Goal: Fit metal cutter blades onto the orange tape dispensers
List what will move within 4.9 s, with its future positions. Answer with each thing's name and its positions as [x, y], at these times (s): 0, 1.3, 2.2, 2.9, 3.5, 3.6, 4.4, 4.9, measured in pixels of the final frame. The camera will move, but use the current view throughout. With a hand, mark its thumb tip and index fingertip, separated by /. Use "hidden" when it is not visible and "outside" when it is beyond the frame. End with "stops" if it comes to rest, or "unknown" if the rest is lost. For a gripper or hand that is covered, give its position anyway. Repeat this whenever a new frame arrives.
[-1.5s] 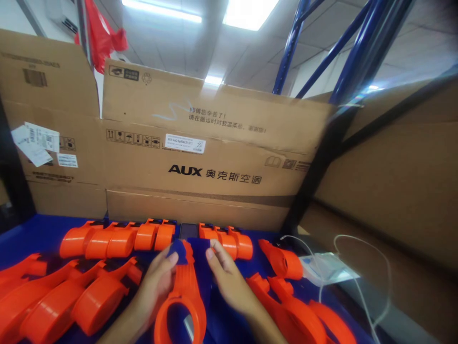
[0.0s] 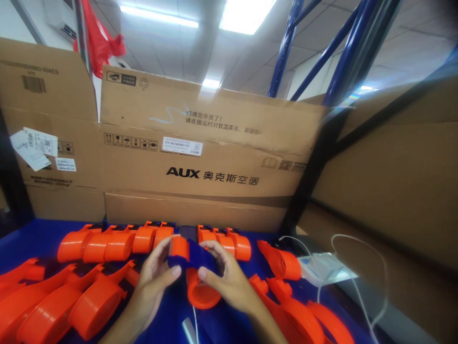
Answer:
orange tape dispenser: [197, 275] [191, 264] [191, 245] [259, 238] [259, 254] stops
orange tape dispenser: [282, 263] [282, 263] [282, 263] [281, 263] [281, 264] [281, 264] [212, 243] [171, 263]
left hand: [180, 262]/[174, 236] [166, 252]/[171, 235] [153, 236]/[162, 236] [155, 240]/[163, 242] [158, 242]/[165, 245] [158, 242]/[166, 246] [182, 252]/[181, 241] [166, 241]/[170, 237]
right hand: [198, 268]/[198, 246] [197, 269]/[201, 234] [203, 259]/[207, 238] [262, 234]/[272, 234] [275, 241]/[278, 235] [281, 245]/[289, 238] [218, 245]/[220, 229] [204, 258]/[197, 255]

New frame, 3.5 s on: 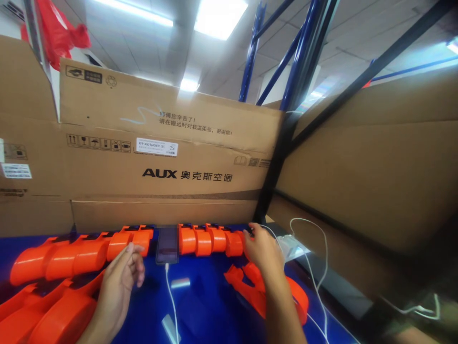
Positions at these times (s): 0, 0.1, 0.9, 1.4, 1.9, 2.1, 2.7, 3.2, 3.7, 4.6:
orange tape dispenser: [251, 249] [251, 249] [187, 238] [147, 263] [140, 280] [141, 281] [146, 285] [152, 287] stops
left hand: [134, 244]/[143, 246] [134, 245]/[144, 247] [159, 251]/[160, 241] [143, 242]/[147, 239] [144, 243]/[149, 262] [145, 243]/[151, 261] [149, 246]/[153, 265] [156, 250]/[157, 264] stops
right hand: [246, 229]/[249, 224] [251, 233]/[258, 226] [193, 240]/[196, 225] [181, 254]/[175, 252] [181, 276]/[179, 281] [181, 271]/[179, 275] [177, 272]/[181, 271] [181, 273]/[181, 271] [193, 284]/[181, 288] [181, 276]/[179, 277]

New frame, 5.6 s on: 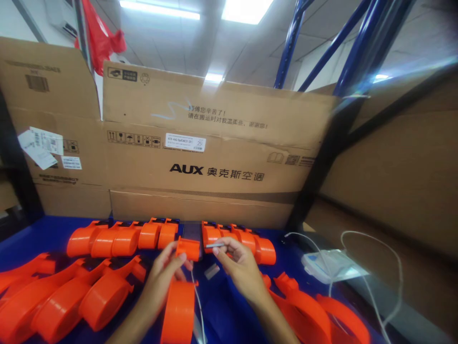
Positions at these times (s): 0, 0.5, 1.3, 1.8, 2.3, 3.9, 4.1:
orange tape dispenser: [180, 300] [181, 299] [188, 305] [187, 299] [186, 301] [166, 282] [177, 291]
metal cutter blade: [214, 246] [212, 245] [209, 248] [204, 241] [201, 243] [176, 231] [182, 234]
left hand: [185, 250]/[186, 249] [185, 248]/[188, 252] [192, 257]/[197, 253] [186, 250]/[191, 249] [187, 250]/[193, 251] [170, 239]/[173, 251] [178, 243]/[178, 251]
right hand: [212, 248]/[212, 246] [214, 245]/[213, 252] [210, 249]/[211, 263] [217, 242]/[214, 245] [215, 245]/[211, 247] [195, 283]/[188, 285] [208, 258]/[210, 262]

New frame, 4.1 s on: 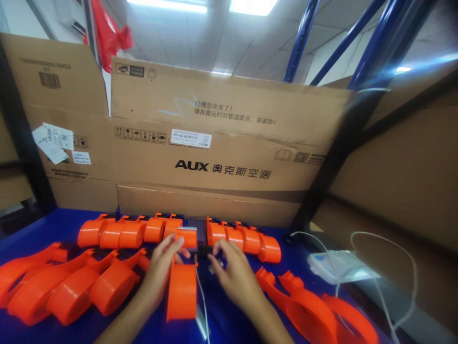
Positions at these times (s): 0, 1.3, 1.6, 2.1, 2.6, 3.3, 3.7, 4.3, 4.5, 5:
orange tape dispenser: [182, 283] [197, 301] [193, 301] [188, 302] [188, 304] [194, 302] [193, 302] [193, 302] [193, 302] [189, 305]
small black plastic piece: [205, 250] [202, 246] [198, 246] [196, 245] [197, 246] [196, 248] [196, 247] [197, 249] [198, 249] [203, 255]
left hand: [183, 237]/[183, 245] [201, 255]/[204, 248] [200, 255]/[202, 250] [196, 252]/[196, 254] [197, 254]/[198, 252] [200, 255]/[199, 249] [199, 253]/[199, 249] [200, 255]/[200, 249] [202, 257]/[199, 252] [206, 266]/[204, 240]
right hand: [213, 253]/[214, 257] [210, 251]/[208, 239] [209, 253]/[203, 238] [233, 276]/[232, 270] [232, 262]/[231, 262] [213, 254]/[215, 247] [211, 259]/[214, 264] [211, 262]/[217, 271] [211, 264]/[216, 272] [218, 253]/[211, 236]

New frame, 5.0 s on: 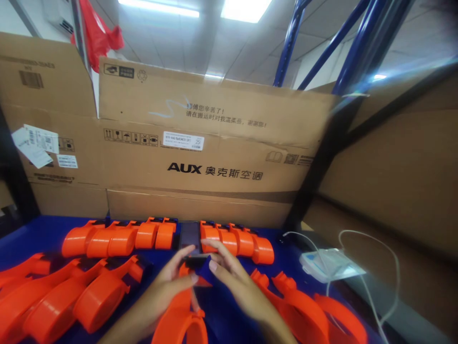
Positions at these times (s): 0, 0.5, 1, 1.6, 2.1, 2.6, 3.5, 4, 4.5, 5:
orange tape dispenser: [182, 315] [181, 312] [179, 313] [184, 309] [184, 311] [188, 303] [198, 293] [182, 259] stops
blue plastic side plate: hidden hidden hidden hidden [206, 261] [201, 259] [197, 259] [202, 268] hidden hidden
left hand: [199, 272]/[197, 245] [199, 268]/[203, 255] [192, 260]/[196, 255] [185, 250]/[193, 250] [186, 254]/[193, 244] [180, 251]/[183, 244] [182, 258]/[179, 244] [187, 262]/[179, 236] [187, 262]/[177, 242] [186, 261]/[177, 242]
right hand: [212, 259]/[204, 241] [203, 259]/[203, 249] [206, 255]/[202, 255] [215, 274]/[211, 278] [210, 252]/[206, 244] [207, 254]/[204, 253] [199, 267]/[200, 247] [195, 281]/[198, 244] [191, 286]/[193, 249] [192, 285]/[193, 250]

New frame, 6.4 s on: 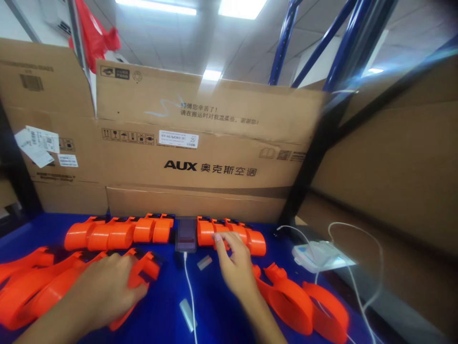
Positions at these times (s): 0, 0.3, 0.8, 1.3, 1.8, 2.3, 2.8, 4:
orange tape dispenser: [134, 282] [135, 280] [129, 285] [122, 290] stops
orange tape dispenser: [288, 303] [288, 303] [288, 303] [288, 303] [269, 294] [219, 254] [170, 267] hidden
metal cutter blade: [205, 263] [205, 263] [205, 263] [205, 263] [205, 263] [205, 263] [205, 263] [206, 231]
left hand: [142, 275]/[135, 276] [141, 275]/[129, 280] [167, 271]/[166, 258] [203, 270]/[198, 289] [198, 249]/[195, 264] [191, 250]/[194, 240] [169, 236]/[182, 249] unknown
right hand: [215, 235]/[211, 240] [215, 236]/[212, 244] [210, 243]/[209, 257] [270, 285]/[261, 266] [280, 290]/[262, 279] [244, 271]/[231, 258] [204, 248]/[199, 254] [208, 233]/[210, 224]

